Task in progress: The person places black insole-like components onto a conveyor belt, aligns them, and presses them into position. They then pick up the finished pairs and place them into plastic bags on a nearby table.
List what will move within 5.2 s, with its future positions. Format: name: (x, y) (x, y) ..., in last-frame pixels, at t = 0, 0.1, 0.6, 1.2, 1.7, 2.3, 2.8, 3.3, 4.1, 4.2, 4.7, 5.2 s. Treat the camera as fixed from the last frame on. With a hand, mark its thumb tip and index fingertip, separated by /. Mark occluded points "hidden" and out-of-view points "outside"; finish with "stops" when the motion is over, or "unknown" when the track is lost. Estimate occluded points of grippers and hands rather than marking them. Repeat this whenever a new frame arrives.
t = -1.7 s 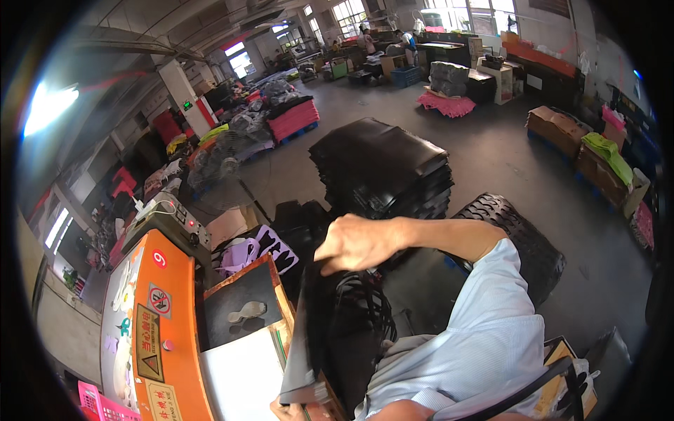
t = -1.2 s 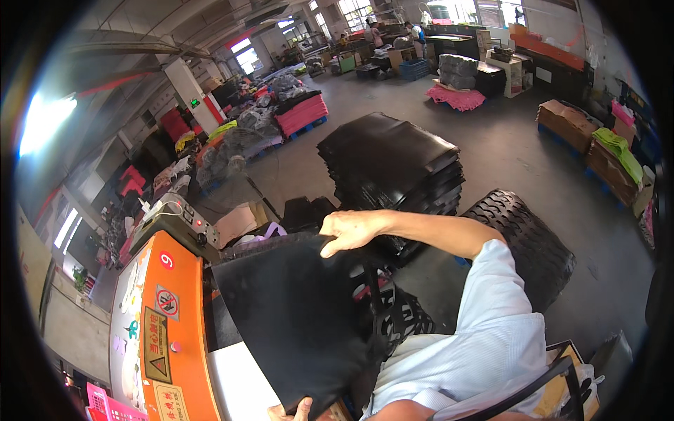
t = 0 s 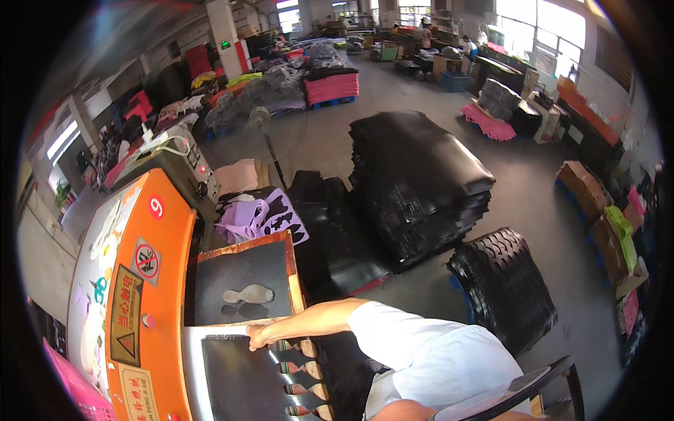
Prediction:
black rubber sheet with cutouts: (253, 384) (256, 386) (252, 408) (259, 413) (253, 413) (246, 406) (248, 396) (260, 413) (269, 405) (269, 405) (264, 403) (231, 403)
grey insole-shaped cutting die: (249, 295) (249, 295) (249, 295) (249, 295) (249, 295) (249, 295) (233, 300) (219, 361) outside outside outside outside
wooden sliding press tray with white cutting board: (253, 395) (253, 395) (253, 395) (253, 395) (253, 395) (253, 395) (253, 395) outside outside outside outside outside
left hand: (275, 393)/(270, 392) (274, 399)/(270, 399) outside outside outside outside outside outside outside outside outside outside
right hand: (251, 350)/(248, 337) (254, 350)/(253, 338) (233, 353)/(229, 343) (232, 362)/(222, 355) (233, 364)/(224, 356) (231, 364)/(223, 354) (248, 310)/(235, 295) (245, 369)/(229, 356) outside/(241, 414) outside outside (208, 374)/(209, 372)

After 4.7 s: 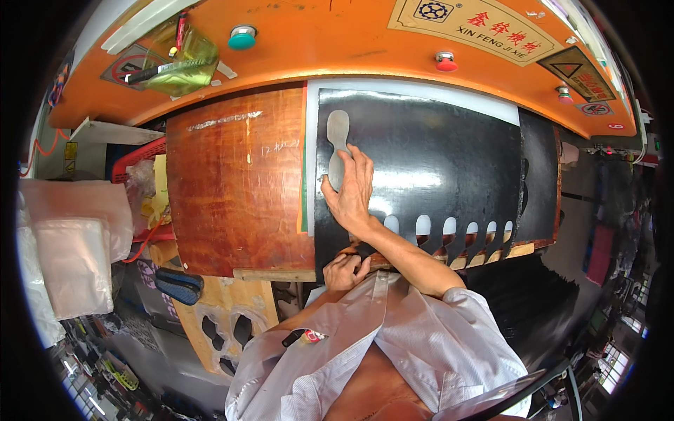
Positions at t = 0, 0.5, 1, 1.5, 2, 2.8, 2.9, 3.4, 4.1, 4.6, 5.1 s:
black rubber sheet with cutouts: (421, 181) (423, 137) (423, 104) (428, 97) (427, 129) (419, 179) (418, 178) (426, 136) (410, 114) (420, 112) (419, 146)
grey insole-shaped cutting die: (338, 149) (353, 97) (353, 97) (353, 97) (353, 97) (389, 132) (378, 137) (380, 96) hidden hidden (369, 122)
wooden sliding press tray with white cutting board: (390, 177) (401, 140) (406, 109) (412, 105) (405, 134) (395, 166) (395, 166) (402, 137) (398, 120) (396, 124) (394, 156)
left hand: (368, 259)/(357, 265) (362, 198)/(349, 208) (358, 133)/(344, 146) (359, 127)/(344, 137) (363, 183)/(351, 191) (368, 251)/(355, 257) (367, 249)/(355, 256) (361, 197)/(350, 207) (342, 134)/(329, 147) (348, 131)/(335, 140) (353, 205)/(339, 213)
right hand: (327, 176)/(342, 149) (475, 130)/(475, 130) (548, 99)/(545, 101) (420, 145)/(424, 136) (390, 148)/(407, 132) (374, 176)/(394, 149) (363, 177)/(384, 149) (359, 123)/(382, 99) (495, 136)/(495, 138) (417, 149)/(419, 141) (356, 151)/(386, 120)

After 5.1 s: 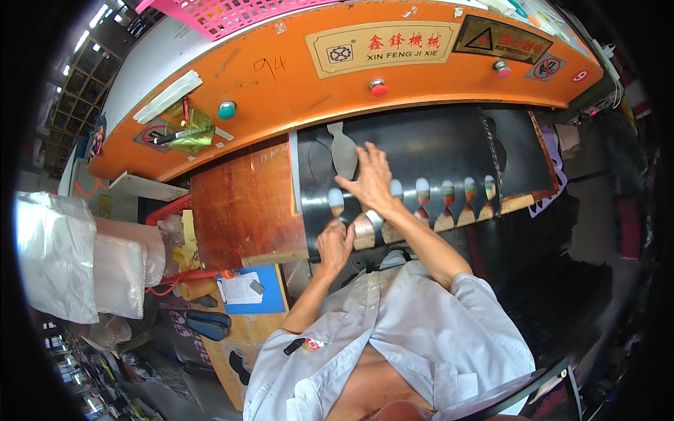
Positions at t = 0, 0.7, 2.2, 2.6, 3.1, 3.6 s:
black rubber sheet with cutouts: (398, 163) (403, 198) (383, 160) (393, 162) (402, 189) (401, 203)
grey insole-shaped cutting die: (342, 148) (377, 171) hidden (363, 137) (373, 168) (401, 170)
wooden sliding press tray with white cutting board: (374, 174) (376, 187) (368, 166) (375, 170) (380, 188) (381, 193)
left hand: (353, 227)/(342, 236) (359, 270)/(352, 279) (324, 185)/(317, 193) (339, 193)/(333, 203) (353, 262)/(348, 273) (354, 272)/(350, 282)
right hand: (343, 177)/(361, 147) (377, 204)/(389, 177) (396, 192)/(399, 183) (416, 186)/(418, 181) (372, 192)/(383, 170) (397, 200)/(410, 175)

